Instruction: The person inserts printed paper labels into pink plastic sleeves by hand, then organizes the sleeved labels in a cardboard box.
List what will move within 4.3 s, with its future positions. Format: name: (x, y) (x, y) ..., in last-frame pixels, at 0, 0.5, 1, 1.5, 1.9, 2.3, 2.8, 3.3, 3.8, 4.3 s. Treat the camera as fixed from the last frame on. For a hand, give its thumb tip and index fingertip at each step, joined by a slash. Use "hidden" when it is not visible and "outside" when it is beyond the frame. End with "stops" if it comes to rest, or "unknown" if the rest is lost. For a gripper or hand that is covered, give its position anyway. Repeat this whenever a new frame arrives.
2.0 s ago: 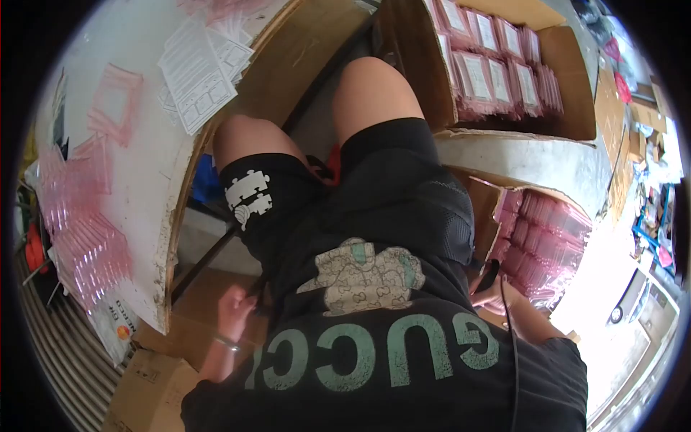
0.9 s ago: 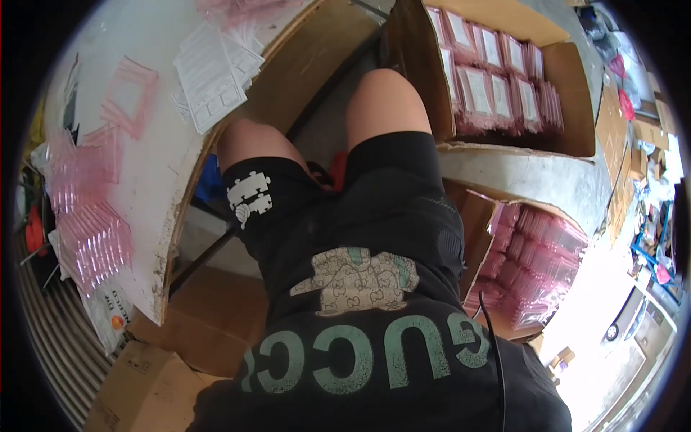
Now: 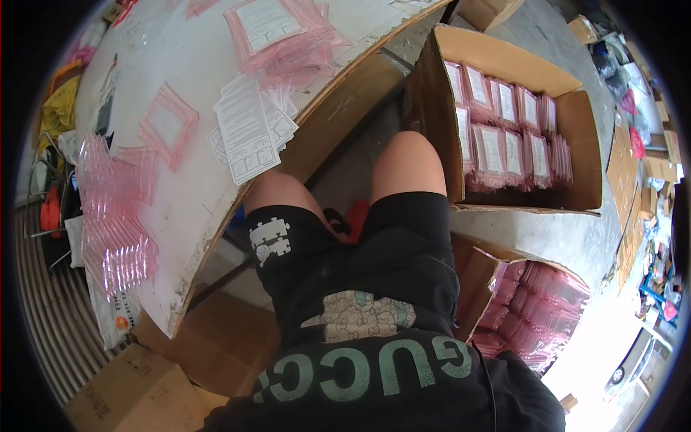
pink plastic sleeve: (168, 125) (168, 125) (168, 125) (168, 125) (168, 125) (168, 125) (168, 125) (168, 125) (167, 123) (131, 111)
left hand: (277, 348)/(274, 350) (277, 347)/(275, 349) (279, 347)/(277, 350) (279, 346)/(277, 348) (279, 345)/(278, 348) (281, 346)/(279, 349) (284, 345)/(281, 347) (223, 287)/(226, 262) (186, 275)/(181, 263) (165, 262)/(179, 235)
right hand: (457, 299)/(460, 292) (455, 292)/(457, 284) (454, 286)/(456, 277) (453, 283)/(455, 273) (454, 281)/(455, 270) (455, 279)/(457, 267) (461, 279)/(461, 265) (497, 226)/(488, 195) (188, 144)/(182, 142) (139, 137)/(134, 134)

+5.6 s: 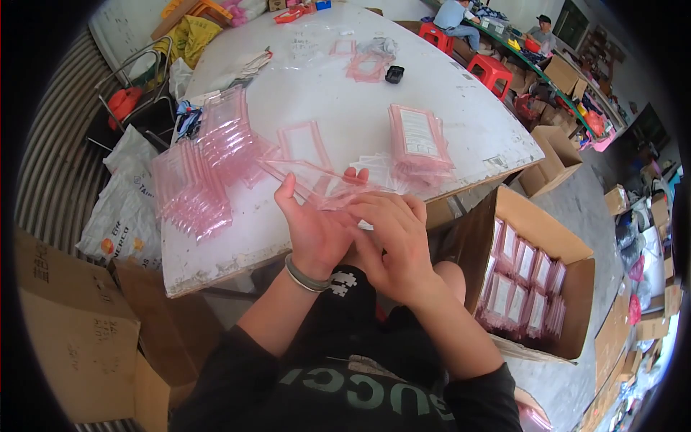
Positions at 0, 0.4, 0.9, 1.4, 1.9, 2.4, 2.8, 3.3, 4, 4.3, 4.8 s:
pink plastic sleeve: (315, 184) (311, 182) (298, 187) (285, 187) (284, 190) (298, 182) (312, 198) (313, 202) (324, 190) (414, 113) (407, 127)
printed paper label: (367, 194) (367, 194) (367, 194) (369, 190) (378, 213) (356, 239) (315, 197) (313, 196) (326, 187) (415, 113) (408, 127)
pink plastic sleeve: (303, 146) (303, 146) (303, 146) (303, 146) (303, 146) (303, 146) (303, 146) (303, 146) (303, 146) (303, 146) (312, 127)
left hand: (282, 174)/(343, 160) (282, 172)/(334, 156) (266, 179)/(320, 167) (244, 177)/(306, 172) (244, 177)/(304, 163) (260, 172)/(327, 165) (274, 194)/(341, 173) (266, 204)/(351, 179) (295, 180)/(359, 172) (312, 147)/(298, 140) (301, 149)/(297, 138)
right hand: (354, 244)/(354, 208) (332, 276)/(328, 203) (338, 307)/(327, 254) (378, 226)/(379, 224) (443, 245)/(445, 231) (403, 272)/(404, 246) (370, 253)/(371, 235) (363, 262)/(368, 243) (375, 254)/(360, 219) (435, 160)/(429, 131) (337, 220)/(341, 190)

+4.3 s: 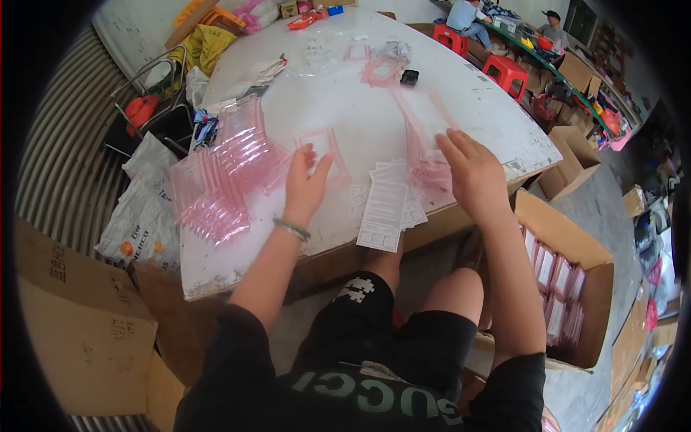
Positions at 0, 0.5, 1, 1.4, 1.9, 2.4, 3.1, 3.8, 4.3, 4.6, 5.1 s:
pink plastic sleeve: (428, 119) (422, 133) stops
printed paper label: (429, 119) (423, 133) stops
pink plastic sleeve: (323, 157) (321, 136) (282, 203) (293, 206) (302, 203) (308, 217) (282, 199) (286, 191) (305, 193) (312, 195) (309, 203)
printed paper label: (384, 205) (384, 205) (384, 205) (384, 205) (384, 205) (384, 205) (364, 163) (347, 242) (330, 233) (325, 218) (313, 203)
left hand: (326, 155)/(313, 148) (316, 157)/(312, 146) (288, 176)/(341, 167) (277, 182)/(331, 175) (283, 182)/(320, 169) (275, 194)/(325, 179) (244, 191)/(306, 179) (248, 187)/(318, 172) (252, 194)/(337, 171) (258, 196)/(341, 168) (284, 208)/(349, 184)
right hand: (449, 167)/(442, 137) (351, 228)/(355, 198) (352, 230)/(345, 206) (346, 253)/(341, 224) (318, 278)/(309, 210) (317, 274)/(304, 216) (432, 198)/(424, 181) (404, 266)/(400, 248) (381, 261)/(375, 245) (377, 262)/(374, 242) (367, 249)/(366, 227)

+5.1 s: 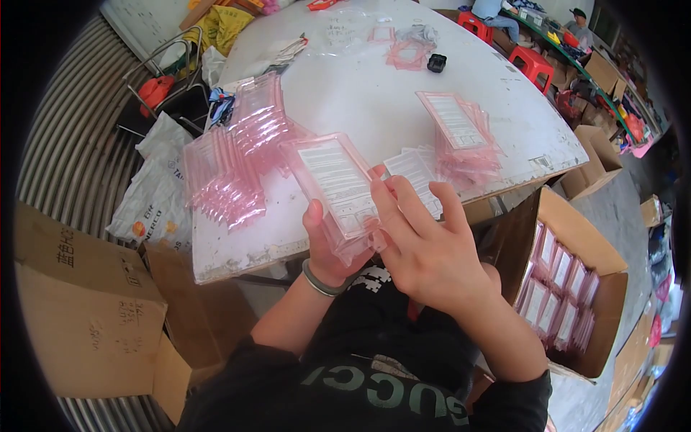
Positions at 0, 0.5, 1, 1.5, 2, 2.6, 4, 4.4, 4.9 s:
pink plastic sleeve: (335, 192) (329, 199) (335, 195) (333, 192) (442, 116) (401, 131) stops
printed paper label: (337, 190) (331, 193) (336, 187) (335, 187) (441, 113) (402, 129) stops
pink plastic sleeve: hidden hidden hidden hidden hidden (257, 92) (301, 176) (288, 177) (293, 176)
printed paper label: (411, 176) (411, 176) (411, 176) (411, 176) (411, 176) (411, 176) (411, 176) (411, 176) (432, 196)
left hand: (304, 194)/(376, 170) (301, 220)/(370, 167) (310, 207)/(365, 168) (295, 200)/(372, 175) (317, 112)/(286, 82) (266, 92)/(234, 83) (291, 187)/(331, 159) (260, 173)/(309, 160) (253, 174)/(317, 161)
right hand: (395, 244)/(395, 220) (379, 249)/(384, 236) (369, 230)/(373, 214) (374, 252)/(366, 230) (467, 158)/(459, 127) (421, 202)/(419, 179) (323, 276)/(317, 208) (419, 226)/(417, 190) (439, 215)/(435, 198)

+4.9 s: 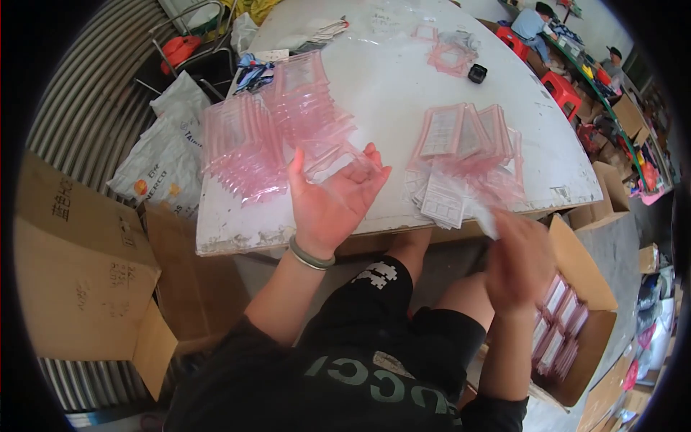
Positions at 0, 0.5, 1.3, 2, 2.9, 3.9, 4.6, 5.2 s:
pink plastic sleeve: (438, 134) (438, 134) (438, 134) (438, 134) (438, 134) hidden (451, 130) (489, 120)
printed paper label: (439, 133) (439, 133) (439, 133) (439, 133) (439, 133) hidden (451, 128) (489, 121)
pink plastic sleeve: (333, 160) (327, 163) (321, 155) (351, 171) (356, 169) (521, 322) (530, 322) (530, 322)
printed paper label: (477, 211) (417, 231) (384, 244) (352, 166) (357, 163) (521, 321) (530, 320) (530, 320)
stack of pink sleeved labels: (477, 148) (477, 148) (477, 148) (477, 148) (477, 148) (477, 148) (479, 149) (491, 152)
left hand: (288, 149)/(361, 150) (285, 150)/(358, 140) (267, 154)/(362, 136) (316, 194)/(391, 167) (332, 212)/(387, 161) (425, 131)/(419, 122) (446, 107)/(443, 121) (482, 97)/(485, 106)
right hand: (478, 230)/(480, 213) (459, 278)/(456, 265) (440, 300)/(438, 286) (390, 225)/(383, 197) (381, 232)/(376, 201) (519, 333)/(529, 335) (521, 142)/(513, 160) (507, 154)/(502, 163)

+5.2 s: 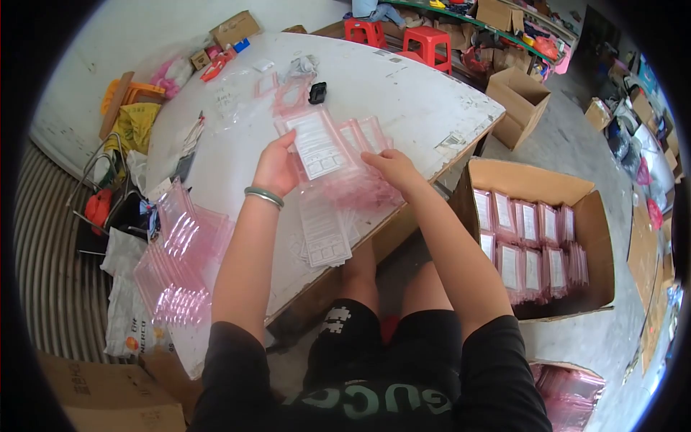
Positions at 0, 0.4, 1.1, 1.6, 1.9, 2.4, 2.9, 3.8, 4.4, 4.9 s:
stack of pink sleeved labels: (351, 164) (357, 153) (373, 139) (355, 145) (349, 143) (341, 144) (329, 135) (517, 236) (535, 270) (538, 266)
left hand: (300, 131)/(313, 132) (322, 145)/(336, 151) (353, 133)/(352, 139) (346, 128)/(320, 135) (345, 133)/(320, 136) (327, 123)/(328, 126) (296, 134)/(308, 137) (522, 264)/(511, 216) (387, 276)/(384, 260) (387, 290)/(386, 276)
right hand: (362, 157)/(372, 163) (393, 126)/(393, 143) (374, 112)/(395, 114) (360, 125)/(371, 115) (355, 124)/(367, 111) (349, 125)/(363, 110) (342, 125)/(373, 113) (532, 260)/(525, 226) (541, 278)/(551, 265) (546, 266)/(555, 264)

